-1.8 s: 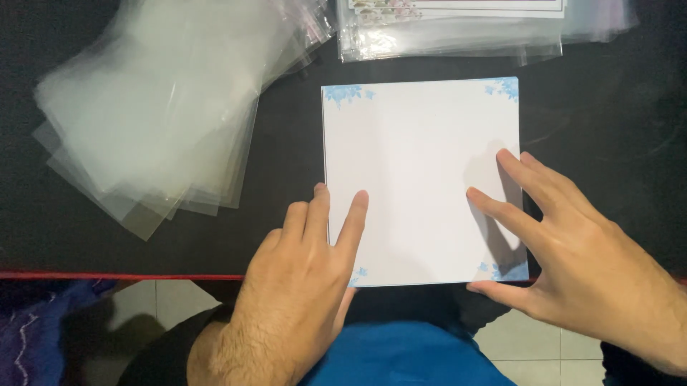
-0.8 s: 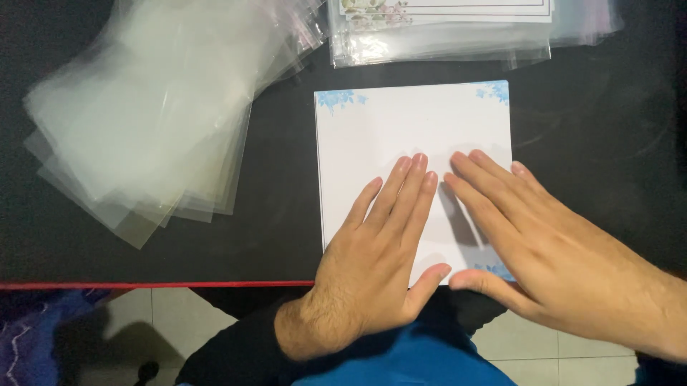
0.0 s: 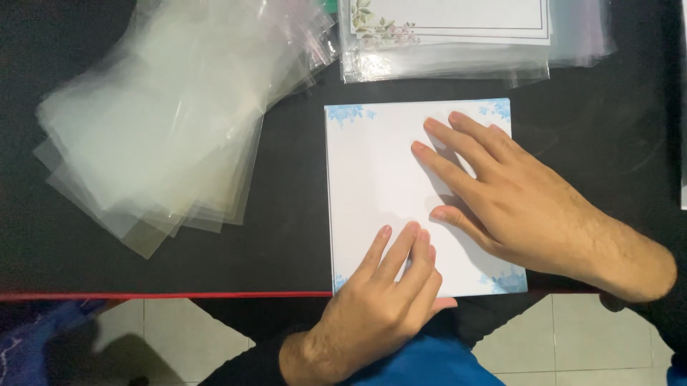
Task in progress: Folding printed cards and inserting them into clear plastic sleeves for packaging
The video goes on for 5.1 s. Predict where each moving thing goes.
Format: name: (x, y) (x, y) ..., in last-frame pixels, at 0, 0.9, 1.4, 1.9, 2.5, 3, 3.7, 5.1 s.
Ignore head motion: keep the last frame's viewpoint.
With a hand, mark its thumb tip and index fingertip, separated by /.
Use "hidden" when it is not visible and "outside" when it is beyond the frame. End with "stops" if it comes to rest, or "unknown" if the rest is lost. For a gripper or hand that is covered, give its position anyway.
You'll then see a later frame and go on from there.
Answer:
left hand: (457, 296)/(427, 255) (445, 277)/(425, 278) (453, 288)/(425, 278) (449, 285)/(426, 279) (444, 291)/(422, 287) (443, 292)/(422, 287) (427, 275)/(414, 311) (427, 219)/(418, 133)
right hand: (432, 216)/(418, 148) (412, 211)/(392, 139) (418, 220)/(394, 154) (411, 219)/(395, 142) (416, 222)/(399, 128) (418, 216)/(403, 133) (405, 236)/(408, 124) (423, 316)/(422, 153)

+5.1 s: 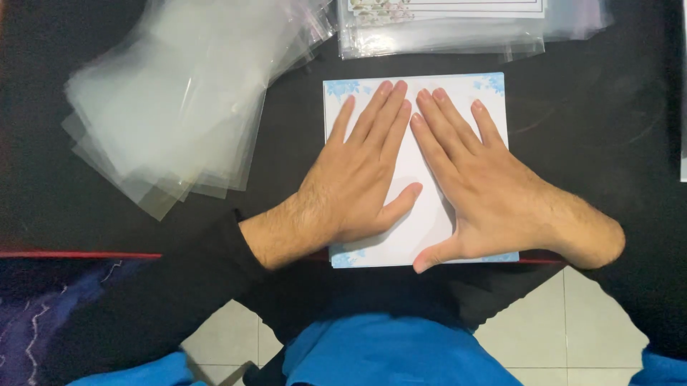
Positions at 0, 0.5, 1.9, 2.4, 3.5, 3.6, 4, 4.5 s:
left hand: (419, 187)/(410, 103) (418, 162)/(423, 97) (482, 87)/(479, 68) (440, 128)/(438, 74) (414, 125)/(416, 56) (417, 209)/(412, 128) (358, 281)/(349, 253) (338, 260)/(345, 239)
right hand: (414, 276)/(410, 118) (440, 275)/(426, 196) (461, 275)/(459, 166) (458, 279)/(458, 167) (438, 271)/(430, 156) (449, 267)/(435, 168) (424, 109)/(404, 77) (361, 92)/(348, 66)

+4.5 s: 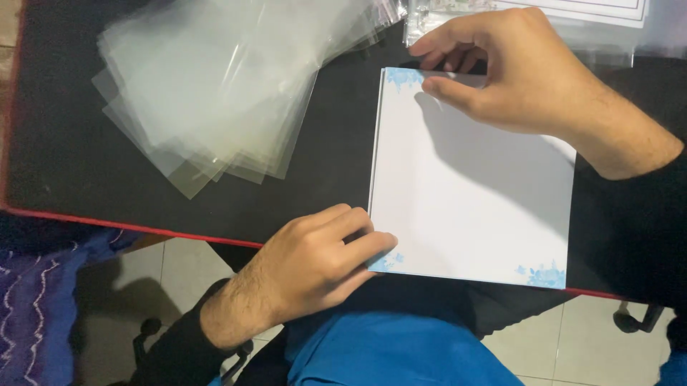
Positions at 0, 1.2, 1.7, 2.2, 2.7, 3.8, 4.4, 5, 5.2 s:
floral invitation card with blue-cornered inside: (574, 6) (574, 6) (574, 6) (574, 6) (574, 6) hidden outside (442, 100) (437, 106)
clear plastic sleeve: (580, 15) (580, 15) (580, 15) (580, 15) (580, 15) hidden outside (459, 102) (456, 102)
left hand: (372, 265)/(385, 246) (368, 108)/(361, 72) (416, 140)/(397, 79) (417, 201)/(396, 124) (454, 253)/(468, 184) unknown
right hand: (423, 86)/(414, 55) outside/(619, 84) outside/(619, 91) (659, 194)/(610, 137) (548, 243)/(566, 172) (511, 181)/(540, 187) (573, 149)/(572, 133) (597, 89)/(592, 82) (594, 96)/(604, 90)

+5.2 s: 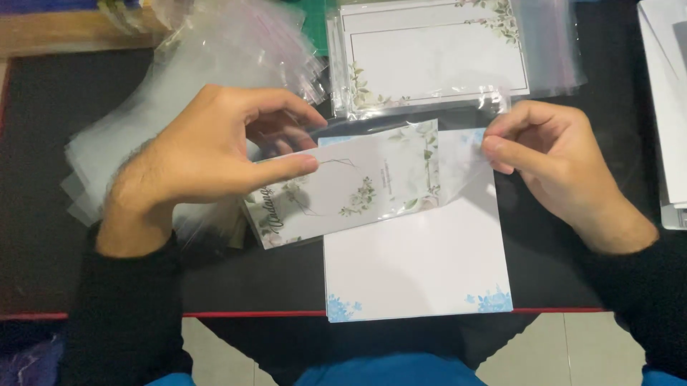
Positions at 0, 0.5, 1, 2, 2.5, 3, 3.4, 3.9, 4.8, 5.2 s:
floral invitation card with blue-cornered inside: (343, 184) (344, 188) (359, 201) hidden hidden (452, 175) (435, 166) (473, 216) (424, 228) (425, 228)
clear plastic sleeve: (372, 169) (385, 182) (394, 187) (234, 138) (246, 129) (213, 125) stops
left hand: (313, 165)/(320, 133) (314, 167)/(325, 137) (325, 179)/(343, 135) (169, 125)/(180, 124) (195, 136)/(218, 118) (296, 124)/(270, 70) (378, 221)/(393, 114) (418, 189)/(452, 174) (327, 190)/(365, 200) (340, 199)/(368, 200)
right hand: (487, 146)/(493, 141) (508, 152)/(465, 160) (458, 191)/(461, 181) unknown

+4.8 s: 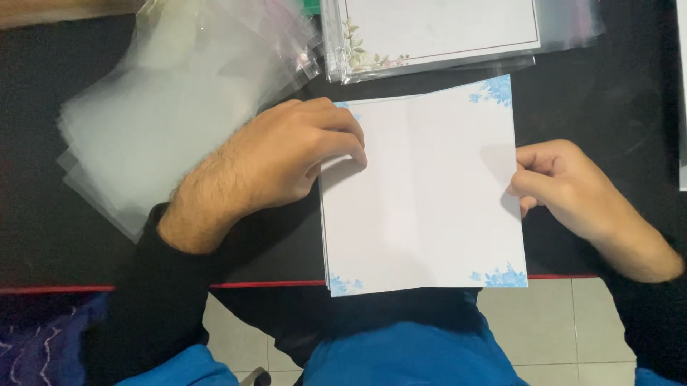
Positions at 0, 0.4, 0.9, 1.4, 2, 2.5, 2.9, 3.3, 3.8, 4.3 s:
left hand: (318, 156)/(357, 165) (331, 165)/(359, 165) (356, 162)/(367, 157) (348, 159)/(364, 98) (350, 152)/(371, 104) (390, 171)/(398, 110) (410, 183)/(408, 114) (408, 178)/(411, 110) (401, 172)/(416, 109) (401, 168)/(416, 106)
right hand: (507, 182)/(489, 197) (505, 204)/(518, 125) (458, 301)/(454, 198) (460, 295)/(459, 197) (460, 297)/(457, 196) (460, 295)/(457, 196) (462, 298)/(457, 199) (417, 284)/(418, 180) (399, 263)/(405, 170) (421, 281)/(398, 237)

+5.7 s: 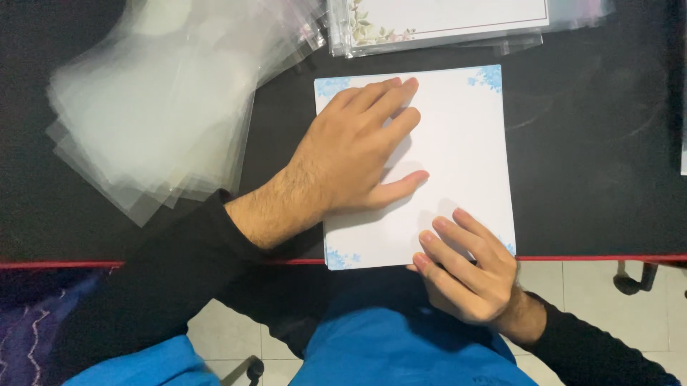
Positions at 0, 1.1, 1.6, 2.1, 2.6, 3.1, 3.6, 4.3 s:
left hand: (425, 175)/(406, 125) (417, 159)/(406, 115) (412, 152)/(405, 110) (420, 165)/(407, 107) (411, 152)/(414, 91) (410, 142)/(423, 77) (399, 118)/(414, 75) (373, 18)/(376, 33)
right hand: (412, 264)/(416, 256) (392, 268)/(409, 248) (396, 266)/(406, 243) (394, 265)/(409, 251) (399, 253)/(416, 160) (405, 262)/(396, 188) (416, 282)/(407, 217) (417, 298)/(406, 213)

